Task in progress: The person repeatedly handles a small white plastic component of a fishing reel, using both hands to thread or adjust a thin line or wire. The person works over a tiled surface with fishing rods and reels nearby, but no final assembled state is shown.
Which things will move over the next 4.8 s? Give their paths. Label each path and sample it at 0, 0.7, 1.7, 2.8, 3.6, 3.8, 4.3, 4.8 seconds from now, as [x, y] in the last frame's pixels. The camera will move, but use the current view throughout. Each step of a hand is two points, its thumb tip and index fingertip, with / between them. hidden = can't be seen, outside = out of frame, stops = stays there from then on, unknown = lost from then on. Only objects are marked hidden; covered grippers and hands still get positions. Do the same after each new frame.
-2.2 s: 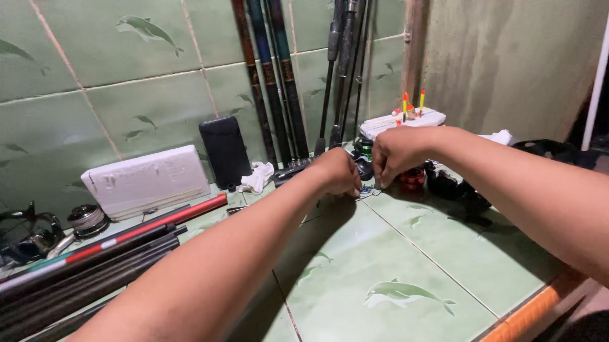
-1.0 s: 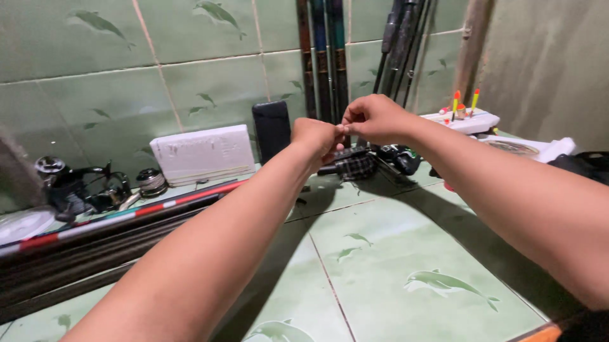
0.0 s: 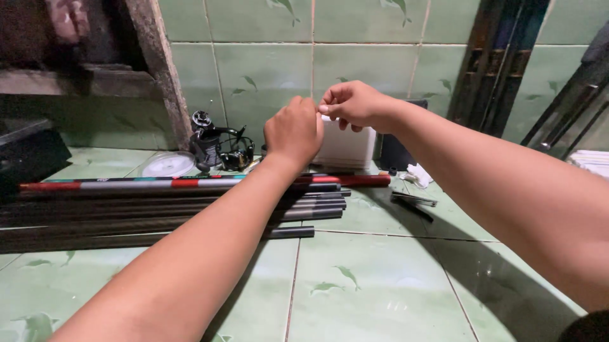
small metal fishing hook: [319, 111] [290, 115] stops
left hand: [316, 118]/[309, 118] [286, 119]/[286, 118] [288, 120]/[286, 124] [288, 117]/[285, 123] [289, 117]/[290, 126] [288, 117]/[291, 126] stops
right hand: [323, 112]/[325, 114] [295, 107]/[293, 104] [303, 112]/[292, 109] stops

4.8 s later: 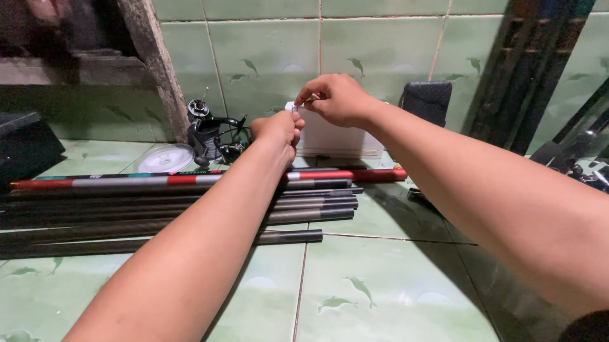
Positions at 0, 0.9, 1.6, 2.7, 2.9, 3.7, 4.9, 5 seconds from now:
small metal fishing hook: hidden hidden hidden [604, 192] [557, 159] [377, 121] [320, 93] [308, 96]
left hand: [291, 114]/[294, 121] [341, 70]/[342, 79] [599, 197]/[602, 192] [588, 191]/[586, 197] [542, 165]/[540, 166] [374, 122]/[372, 122] [314, 103]/[311, 103] [305, 105]/[305, 106]
right hand: [308, 106]/[300, 105] [399, 84]/[393, 80] outside outside [573, 173]/[581, 177] [388, 125]/[388, 124] [328, 90]/[329, 95] [325, 84]/[321, 84]

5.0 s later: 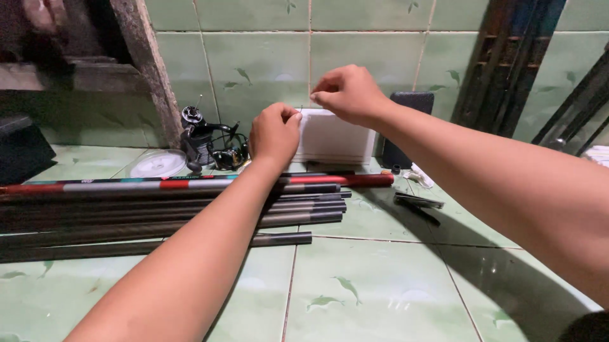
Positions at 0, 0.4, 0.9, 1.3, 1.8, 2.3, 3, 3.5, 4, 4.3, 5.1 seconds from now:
small metal fishing hook: [302, 109] [292, 111] [287, 111] [288, 110] [288, 112] [289, 111] [289, 111] [290, 111] [289, 113] stops
left hand: [298, 118]/[298, 119] [288, 119]/[292, 124] [284, 122]/[287, 126] [283, 117]/[271, 116] [282, 119]/[277, 118] [285, 118]/[278, 118] [284, 118]/[276, 116] [285, 120]/[278, 116] [286, 124]/[277, 117] [286, 124]/[278, 117] [275, 123]/[269, 114]
right hand: [318, 98]/[315, 99] [308, 113]/[302, 106] [294, 108]/[293, 108] [296, 107]/[294, 108] [298, 105]/[295, 107] [294, 109]/[294, 107] [300, 108]/[295, 108] [302, 110]/[297, 110] [302, 114]/[297, 114] [303, 115]/[295, 108] [303, 116]/[293, 111]

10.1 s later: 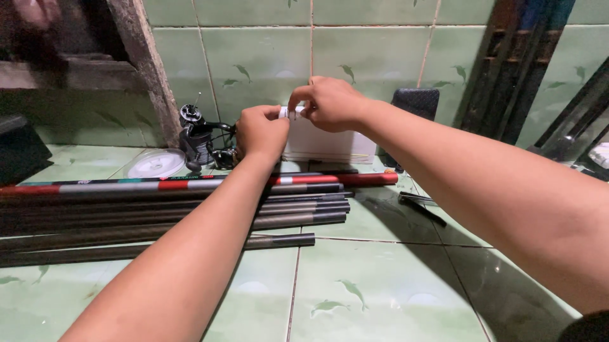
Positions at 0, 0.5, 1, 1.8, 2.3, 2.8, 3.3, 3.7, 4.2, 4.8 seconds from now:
left hand: [281, 125]/[280, 110] [283, 123]/[281, 111] [290, 121]/[282, 111] [290, 121]/[280, 111] [294, 122]/[280, 113] [292, 124]/[281, 113] [296, 98]/[291, 88] [388, 113]/[386, 116] [550, 178]/[555, 177] [604, 231]/[600, 231]
right hand: [304, 113]/[295, 111] [304, 112]/[294, 111] [305, 115]/[299, 111] [305, 115]/[299, 112] [307, 110]/[296, 114] [313, 112]/[302, 105] [345, 111]/[334, 103] [479, 126]/[475, 120] outside outside

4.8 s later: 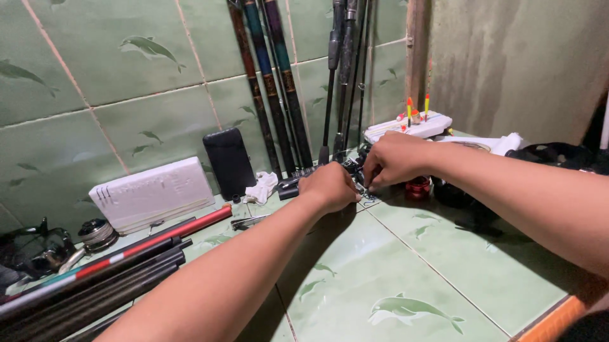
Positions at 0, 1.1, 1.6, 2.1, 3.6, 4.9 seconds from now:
small metal fishing hook: hidden [233, 158] [151, 191] [106, 185] [79, 198] [78, 200]
left hand: [355, 197]/[356, 197] [231, 156]/[229, 157] [147, 200]/[150, 200] [101, 194]/[101, 191] [74, 203]/[68, 205] [80, 208]/[74, 208]
right hand: [374, 191]/[369, 187] [238, 163]/[238, 165] [158, 187]/[168, 193] [108, 179]/[119, 183] [85, 188]/[85, 190] [91, 191]/[85, 192]

